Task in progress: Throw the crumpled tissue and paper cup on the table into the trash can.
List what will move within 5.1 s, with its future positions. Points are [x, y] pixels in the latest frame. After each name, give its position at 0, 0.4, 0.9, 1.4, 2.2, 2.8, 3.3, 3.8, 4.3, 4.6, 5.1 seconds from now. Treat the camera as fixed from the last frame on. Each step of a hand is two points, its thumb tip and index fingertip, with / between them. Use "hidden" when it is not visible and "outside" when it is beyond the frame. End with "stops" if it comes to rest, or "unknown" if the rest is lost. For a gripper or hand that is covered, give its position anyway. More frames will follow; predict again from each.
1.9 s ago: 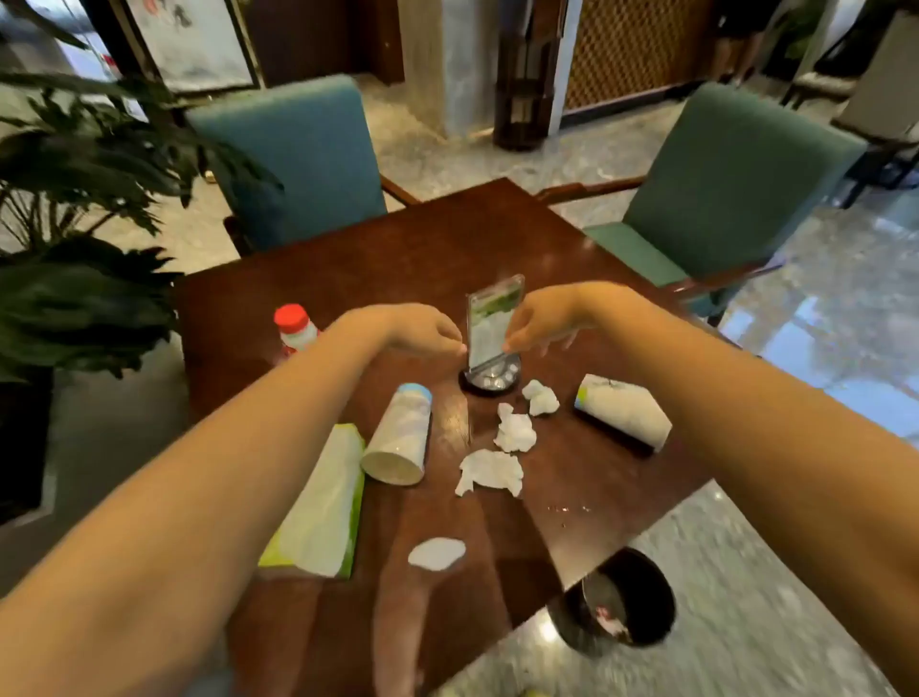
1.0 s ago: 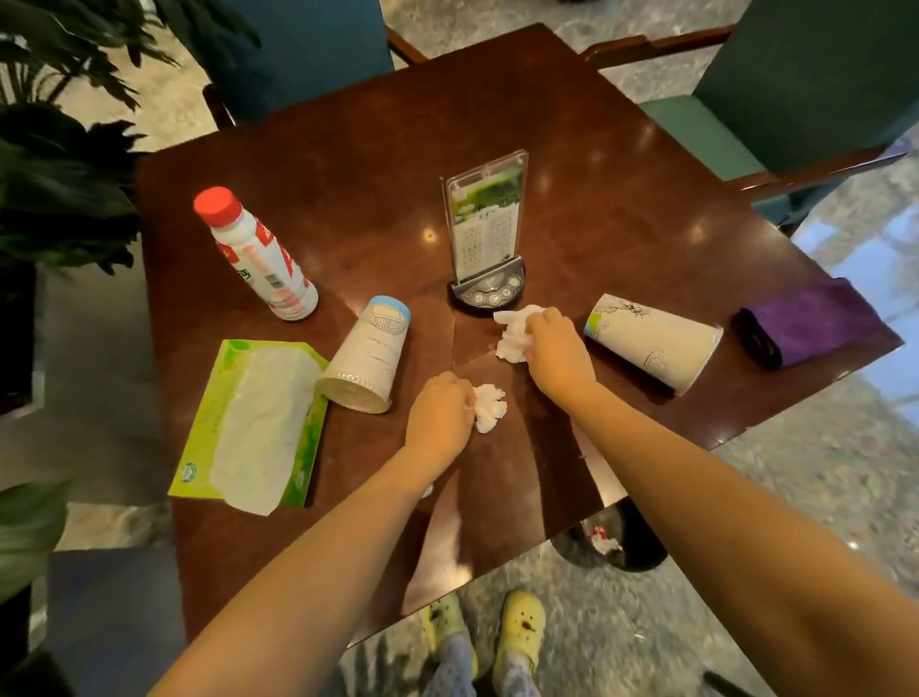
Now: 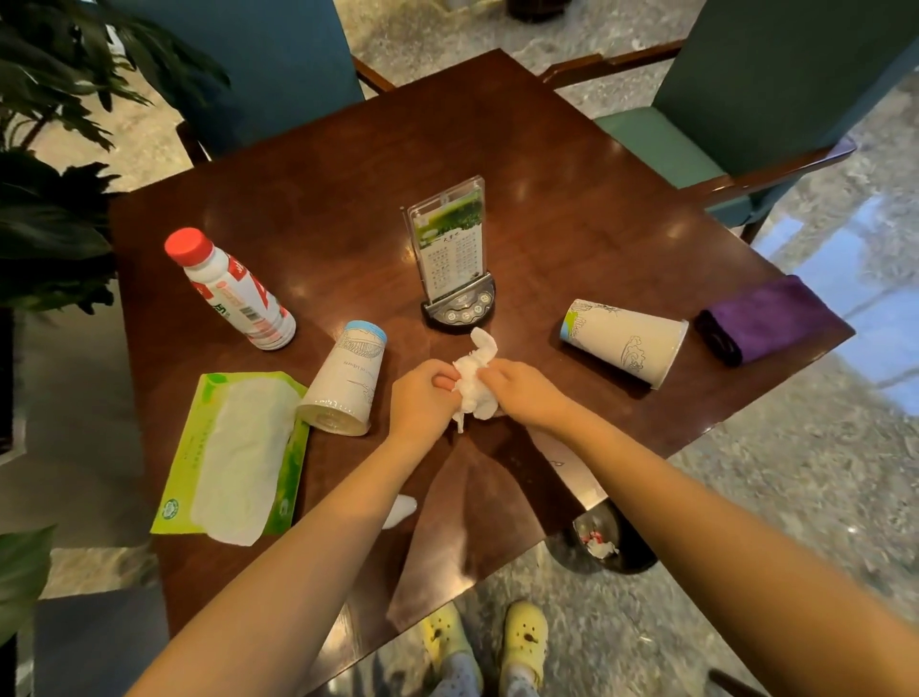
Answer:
crumpled white tissues: [475, 382] [511, 367] [673, 424] [693, 515] [612, 520] [599, 526] stops
white paper cup with green-blue base: [626, 341] [626, 341] [623, 347] [681, 337] [666, 344] [705, 365] [771, 436] [649, 496] [605, 521] stops
left hand: [453, 394]/[460, 380] [497, 380]/[504, 357] [613, 363]/[628, 292] [704, 371]/[693, 322] [711, 384]/[709, 325] [777, 411]/[768, 347] [726, 407]/[714, 355] [713, 416]/[699, 364] [714, 418]/[699, 368] [695, 419]/[683, 378] [444, 388]/[440, 367]
right hand: [478, 369]/[476, 391] [504, 372]/[510, 371] [683, 431]/[695, 441] [723, 511]/[716, 507] [649, 518]/[670, 516] [822, 400]/[812, 370] [832, 435]/[888, 414] [656, 495]/[704, 483] [650, 506]/[670, 495] [689, 511]/[690, 498] [554, 413]/[549, 392]

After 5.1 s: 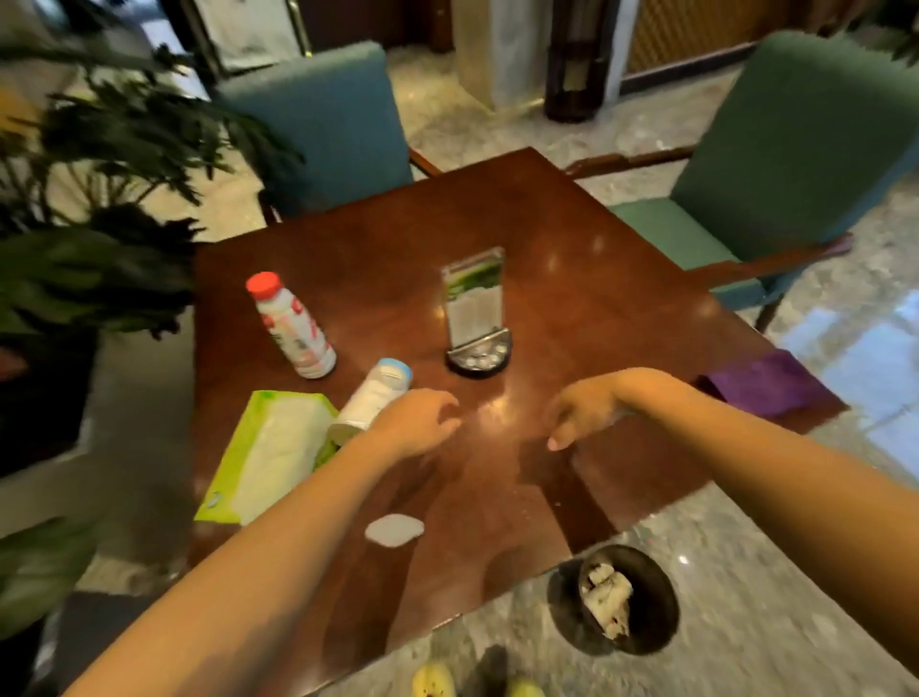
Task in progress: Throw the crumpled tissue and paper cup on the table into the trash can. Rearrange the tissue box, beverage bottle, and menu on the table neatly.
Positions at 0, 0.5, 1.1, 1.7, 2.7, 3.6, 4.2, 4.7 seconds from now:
white paper cup with blue base: [370, 400] [370, 400] [372, 405] [538, 368] [698, 577] [659, 582] [675, 614] hidden
left hand: [458, 419]/[456, 402] [336, 420]/[324, 385] [324, 441]/[304, 396] [534, 386]/[524, 318] [696, 488]/[699, 438] [698, 489]/[699, 439] [585, 424]/[583, 394] [293, 422]/[286, 377]
right hand: [553, 449]/[552, 433] [395, 416]/[346, 372] [397, 413]/[361, 377] [545, 408]/[540, 344] [687, 605]/[714, 586] [664, 599]/[679, 585] [658, 461]/[650, 413] [383, 420]/[371, 365]

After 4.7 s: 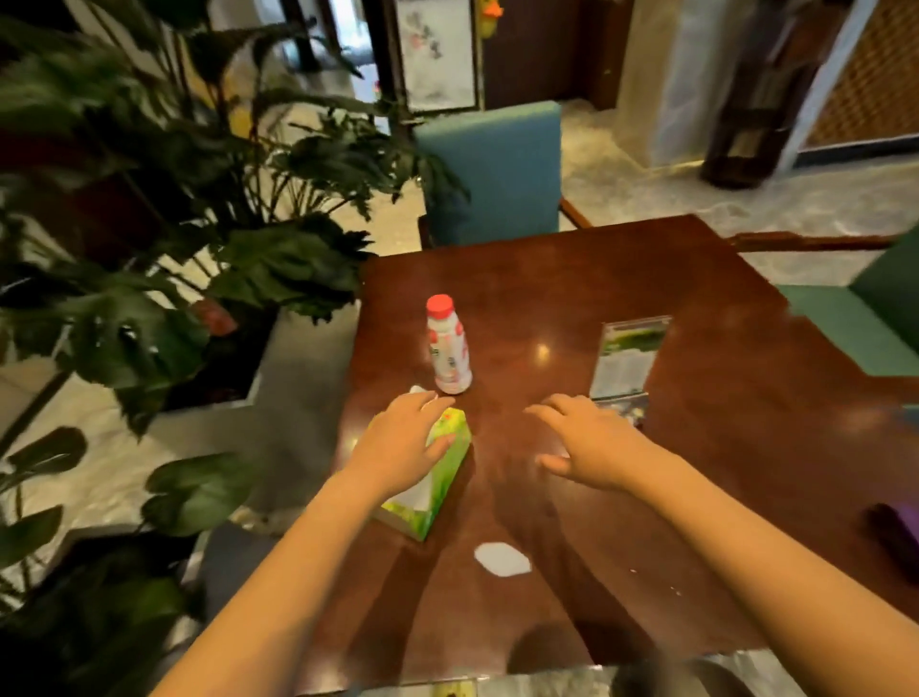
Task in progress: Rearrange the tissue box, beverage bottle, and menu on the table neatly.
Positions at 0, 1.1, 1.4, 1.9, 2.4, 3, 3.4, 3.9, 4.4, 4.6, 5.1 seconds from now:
green tissue box: [421, 471] [413, 457] [410, 458] [372, 367] [390, 327] [389, 326] [382, 326] stops
white beverage bottle with red cap: [448, 346] [447, 345] [449, 345] [484, 298] [473, 285] stops
acrylic menu stand with black base: [625, 368] [625, 368] [625, 368] [625, 368] [625, 368] [625, 368] [625, 368] [622, 373] [585, 331] [557, 303] [535, 282]
left hand: [454, 434]/[453, 392] [446, 472]/[405, 406] [437, 468]/[401, 403] [390, 374]/[376, 315] [399, 337]/[401, 286] [416, 326]/[409, 286] [504, 351]/[503, 320] [616, 345]/[608, 352] [575, 298]/[570, 300] [548, 271]/[543, 272] [487, 270]/[474, 236]
right hand: [532, 454]/[526, 400] [440, 356]/[451, 324] [437, 354]/[451, 327] [467, 301]/[489, 279] [455, 288]/[478, 269] [473, 289]/[500, 271] [548, 316]/[560, 302] [646, 334]/[638, 330] [601, 283]/[593, 279] [571, 258]/[565, 254] [546, 243]/[541, 240]

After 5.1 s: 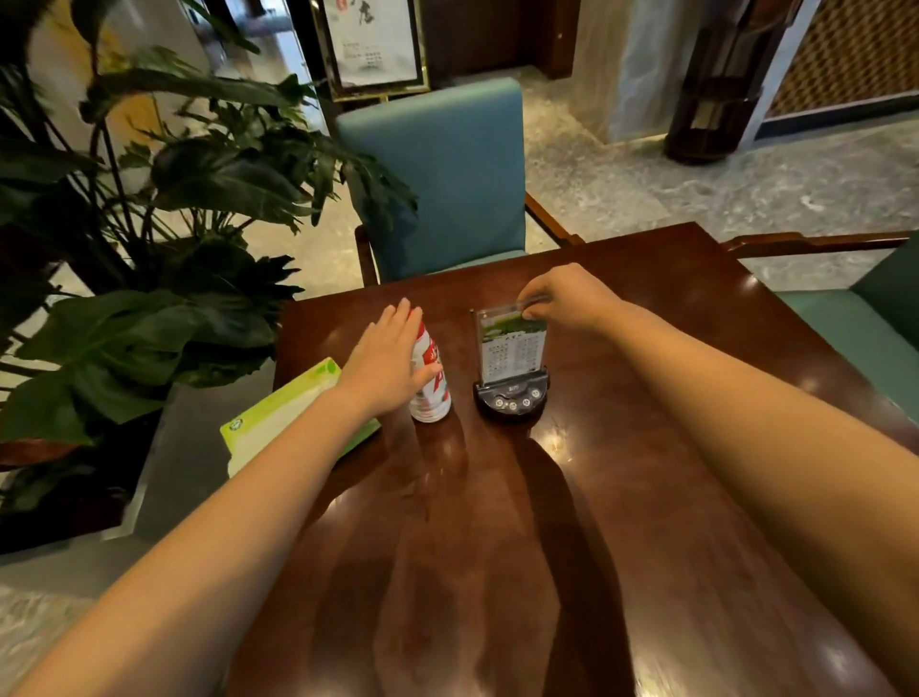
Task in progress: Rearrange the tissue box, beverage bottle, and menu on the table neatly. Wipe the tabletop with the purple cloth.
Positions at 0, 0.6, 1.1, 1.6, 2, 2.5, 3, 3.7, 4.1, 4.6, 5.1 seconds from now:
purple cloth: hidden hidden hidden outside outside outside outside outside [805, 604] [561, 510] [576, 594]
left hand: [441, 359]/[417, 304] [421, 407]/[408, 347] outside outside outside outside outside outside [727, 594]/[729, 540] [495, 496]/[502, 480] [539, 663]/[558, 639]
right hand: [526, 313]/[518, 305] [534, 344]/[526, 277] [575, 614]/[561, 580] outside outside outside outside outside [860, 562]/[833, 529] [621, 475]/[608, 458] [611, 630]/[621, 612]

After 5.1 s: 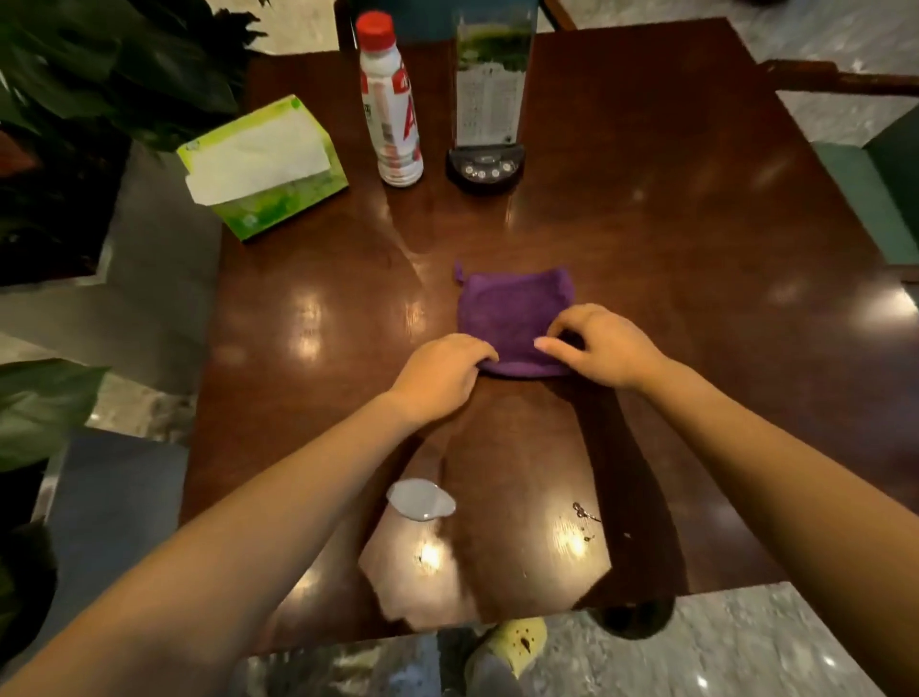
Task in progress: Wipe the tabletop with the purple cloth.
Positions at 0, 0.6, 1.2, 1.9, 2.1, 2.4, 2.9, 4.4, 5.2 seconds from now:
purple cloth: [515, 320] [522, 282] [388, 245] [295, 333] [355, 321] [452, 314] [577, 379] [404, 476] [354, 438]
left hand: [474, 365]/[494, 355] [319, 351]/[283, 313] [319, 353]/[280, 318] [296, 463]/[264, 441] [306, 473]/[267, 444] [310, 478]/[261, 436] [311, 479]/[259, 433] [281, 540]/[250, 484] [288, 537]/[253, 484]
right hand: [540, 345]/[552, 341] [481, 299]/[501, 250] [352, 265]/[350, 223] [293, 366]/[259, 331] [351, 353]/[320, 318] [440, 342]/[419, 300] [552, 402]/[545, 348] [342, 521]/[370, 434] [298, 478]/[309, 410]

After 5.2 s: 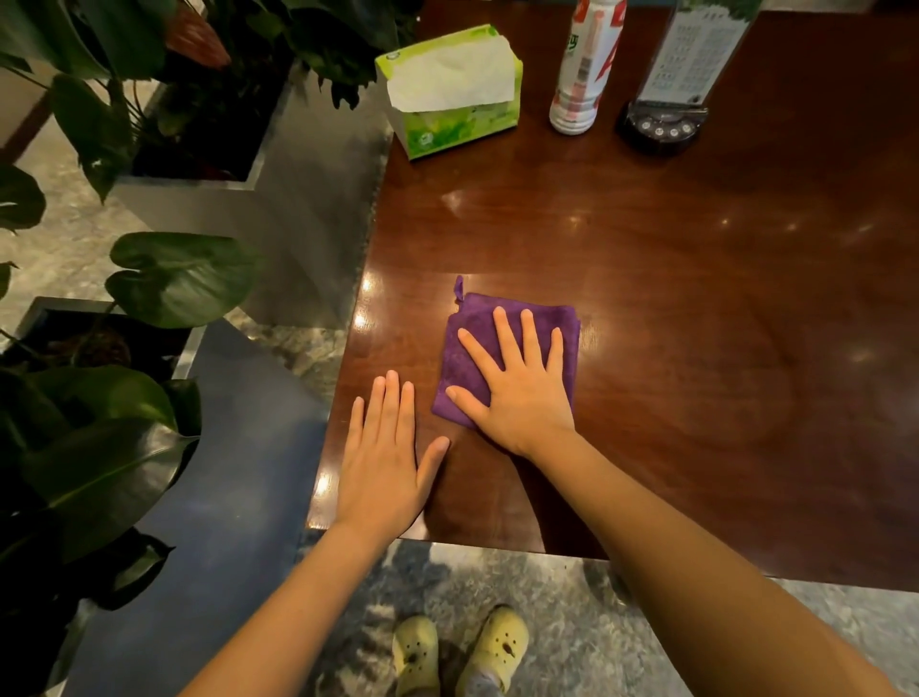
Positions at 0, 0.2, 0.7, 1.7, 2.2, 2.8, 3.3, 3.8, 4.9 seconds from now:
purple cloth: [508, 359] [491, 334] [495, 343] [499, 462] [682, 480] [421, 421] [397, 485] [400, 471] [442, 456]
left hand: [444, 435]/[405, 383] [434, 444]/[395, 387] [427, 450]/[391, 393] [411, 509]/[358, 448] [418, 494]/[369, 443] [358, 473]/[342, 429] [367, 518]/[340, 507] [360, 473]/[388, 439] [319, 448]/[322, 418]
right hand: [453, 385]/[467, 324] [439, 357]/[450, 305] [460, 358]/[452, 324] [492, 497]/[454, 451] [634, 490]/[643, 431] [374, 440]/[389, 380] [407, 442]/[383, 400] [414, 399]/[413, 356] [429, 473]/[398, 429]

